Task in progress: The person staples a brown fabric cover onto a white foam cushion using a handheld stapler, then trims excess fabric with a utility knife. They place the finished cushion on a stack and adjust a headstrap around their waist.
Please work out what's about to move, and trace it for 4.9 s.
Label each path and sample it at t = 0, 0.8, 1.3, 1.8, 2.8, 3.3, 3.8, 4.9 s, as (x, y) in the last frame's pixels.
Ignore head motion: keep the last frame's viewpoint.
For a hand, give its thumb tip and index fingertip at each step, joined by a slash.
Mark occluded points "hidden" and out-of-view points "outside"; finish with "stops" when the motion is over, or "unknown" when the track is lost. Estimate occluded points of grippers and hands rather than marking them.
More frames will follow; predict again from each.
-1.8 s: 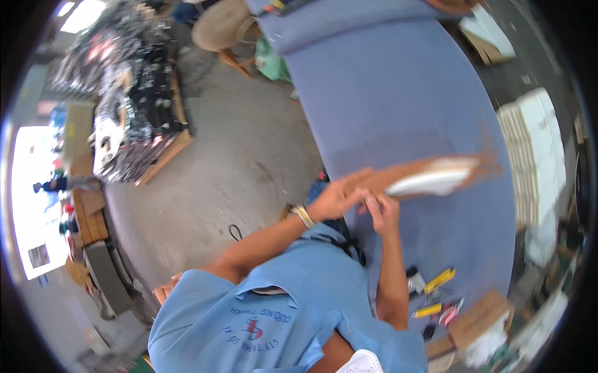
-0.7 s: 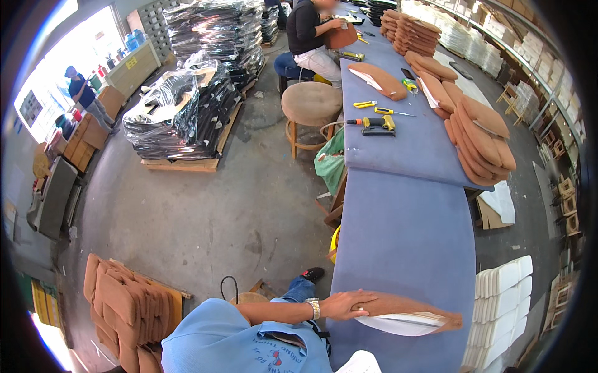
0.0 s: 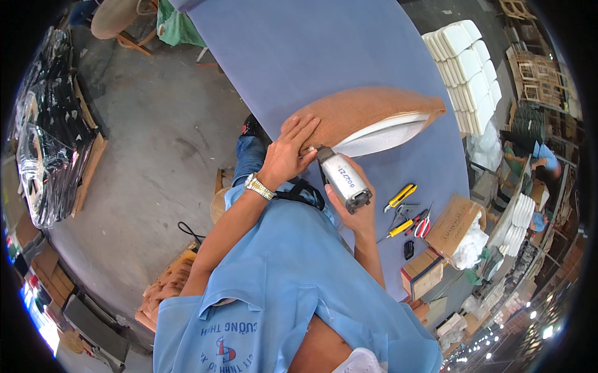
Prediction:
brown fabric-covered cushion: (363, 119) (361, 121) (366, 118) (364, 119) (365, 126) (364, 123) (364, 132) (334, 155)
silver pneumatic stapler: (344, 180) (339, 182) (333, 179) (327, 179) (364, 201) stops
left hand: (316, 154)/(317, 121) (306, 162)/(315, 122) (299, 164)/(314, 122) (295, 160)/(312, 121) (307, 161)/(309, 129) (307, 165)/(306, 130) (304, 173)/(314, 142) (318, 183)/(349, 140)
right hand: (328, 188)/(341, 156) (326, 190)/(334, 158) (317, 185)/(329, 152) (315, 185)/(325, 152) (392, 160)/(413, 154) (423, 133)/(428, 131) (424, 130)/(419, 135) (371, 165)/(366, 169)

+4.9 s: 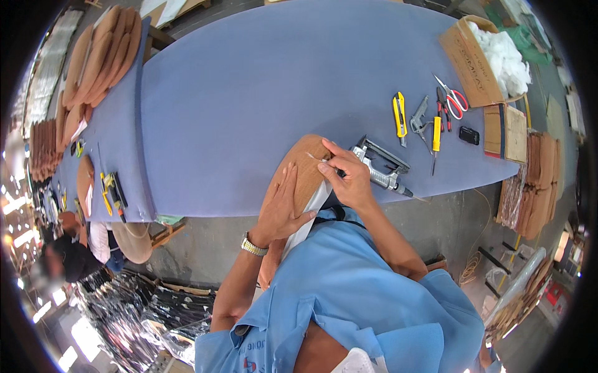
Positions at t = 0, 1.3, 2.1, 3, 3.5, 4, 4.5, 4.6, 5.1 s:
brown fabric-covered cushion: (293, 194) (290, 197) (292, 205) (284, 189) (286, 189) (291, 185) (290, 185) (285, 187) (280, 200)
silver pneumatic stapler: (381, 166) (381, 166) (381, 166) (368, 165) (373, 165) (356, 185) (356, 188) (360, 188) (359, 166)
left hand: (314, 216)/(293, 166) (304, 155)/(297, 135) (309, 160)/(301, 135) (327, 173)/(309, 144) (327, 170)/(308, 143) (320, 177)/(310, 144) (323, 180)/(317, 146) (328, 178)/(321, 147) (328, 162)/(316, 134)
right hand: (320, 167)/(326, 168) (317, 160)/(313, 160) (316, 164)/(317, 175) (362, 178)/(367, 159) (370, 185)/(369, 148) (350, 202)/(346, 162) (351, 204)/(347, 168) (353, 198)/(349, 168) (351, 179)/(351, 153)

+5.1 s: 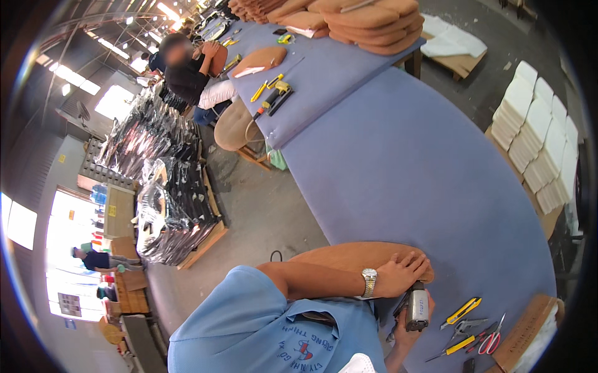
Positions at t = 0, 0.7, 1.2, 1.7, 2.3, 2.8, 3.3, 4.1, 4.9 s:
brown fabric-covered cushion: (360, 261) (376, 271) (379, 266) (380, 264) (380, 263) (363, 261) (369, 271) (371, 262) (379, 263)
silver pneumatic stapler: (417, 307) (411, 308) (406, 309) (406, 310) (401, 313) (410, 306) (421, 302) (413, 297) (404, 301)
left hand: (408, 282)/(425, 261) (397, 284)/(415, 263) (390, 277)/(413, 255) (388, 283)/(413, 259) (385, 282)/(410, 261) (396, 285)/(420, 267) (408, 256)/(412, 244) (397, 281)/(415, 258) (383, 277)/(402, 248)
right hand: (405, 307)/(422, 295) (396, 308)/(421, 290) (389, 309)/(415, 291) (390, 309)/(415, 291) (385, 314)/(408, 294) (395, 307)/(414, 294) (408, 302)/(425, 293) (401, 297)/(419, 283) (388, 306)/(411, 281)

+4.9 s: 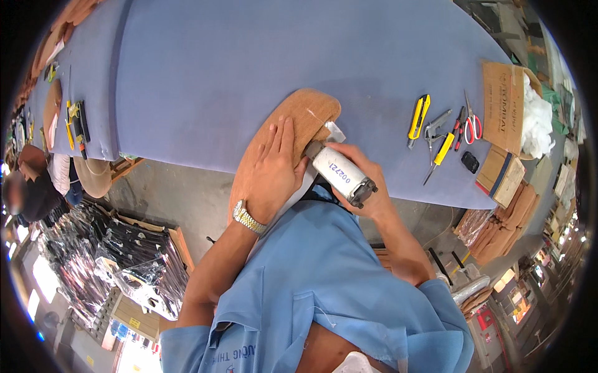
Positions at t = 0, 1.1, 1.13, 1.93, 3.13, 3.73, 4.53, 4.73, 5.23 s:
brown fabric-covered cushion: (278, 154) (275, 160) (275, 160) (297, 158) (303, 151) (303, 142) (301, 142) (303, 143) (298, 163)
silver pneumatic stapler: (341, 174) (338, 194) (338, 194) (355, 150) (359, 167) (357, 171) (349, 181) (351, 184) (358, 173)
left hand: (299, 161)/(287, 118) (296, 168)/(289, 121) (296, 168)/(289, 121) (309, 141)/(317, 98) (314, 147)/(308, 104) (309, 149)/(311, 105) (314, 149)/(305, 103) (317, 155)/(304, 107) (316, 140)/(315, 97)
right hand: (332, 187)/(329, 144) (328, 200)/(329, 164) (328, 200)/(328, 164) (344, 169)/(349, 135) (347, 177)/(355, 141) (345, 183)/(352, 142) (340, 192)/(344, 152) (340, 196)/(342, 156) (344, 183)/(347, 153)

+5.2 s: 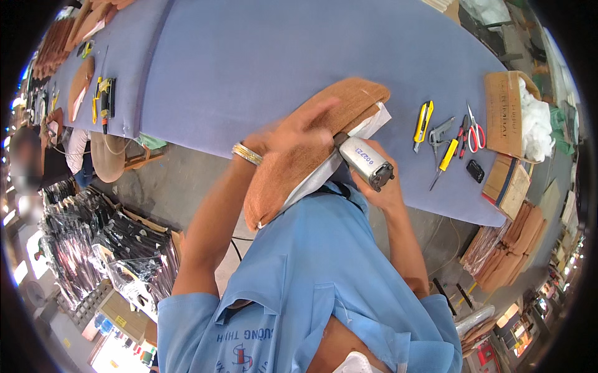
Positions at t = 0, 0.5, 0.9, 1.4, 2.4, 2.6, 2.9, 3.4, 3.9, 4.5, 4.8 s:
brown fabric-covered cushion: (310, 149) (315, 150) (318, 134) (317, 133) (316, 135) (312, 135) (304, 132) (315, 141) (330, 134) (331, 129) (331, 125)
silver pneumatic stapler: (365, 161) (371, 159) (359, 168) (360, 171) (351, 182) (352, 180) (351, 157) (372, 143) (372, 149) (360, 175) (355, 173)
left hand: (328, 127)/(330, 93) (325, 134)/(319, 110) (321, 155)/(312, 113) (318, 158)/(313, 114) (316, 159)/(315, 114) (321, 158)/(320, 116) (316, 149)/(319, 104) (315, 111)/(315, 101) (330, 149)/(318, 112) (321, 160)/(309, 123) (317, 159)/(308, 120)
right hand: (352, 171)/(355, 142) (356, 168)/(359, 144) (347, 177)/(353, 143) (348, 177)/(349, 145) (341, 191)/(341, 157) (341, 188)/(343, 157) (342, 169)/(345, 141) (360, 157)/(362, 131) (359, 161)/(362, 131) (349, 187)/(351, 146) (344, 185)/(347, 144)

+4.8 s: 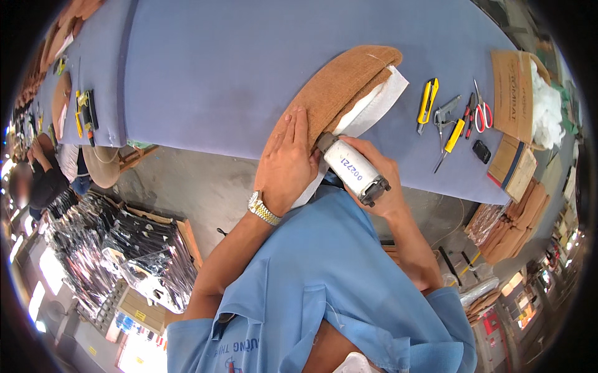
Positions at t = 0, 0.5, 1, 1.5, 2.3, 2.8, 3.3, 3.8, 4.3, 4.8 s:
brown fabric-covered cushion: (325, 114) (324, 115) (317, 125) (323, 124) (321, 120) (323, 123) (318, 128) (321, 122) stops
silver pneumatic stapler: (354, 170) (352, 177) (361, 167) (355, 171) (352, 184) (349, 186) (348, 178) (345, 189) (341, 193) (337, 203)
left hand: (312, 151)/(298, 111) (313, 153)/(303, 108) (295, 117)/(294, 99) (320, 160)/(298, 119) (313, 163)/(297, 121) (313, 166)/(301, 121) (290, 140)/(289, 117) (310, 171)/(289, 134) (306, 175)/(289, 135) (302, 176)/(291, 135)
right hand: (342, 183)/(343, 138) (341, 183)/(341, 145) (350, 179)/(348, 145) (344, 179)/(345, 144) (340, 193)/(340, 154) (338, 194)/(336, 158) (337, 191)/(334, 155) (334, 194)/(334, 160) (329, 202)/(329, 163) (328, 213)/(326, 171)

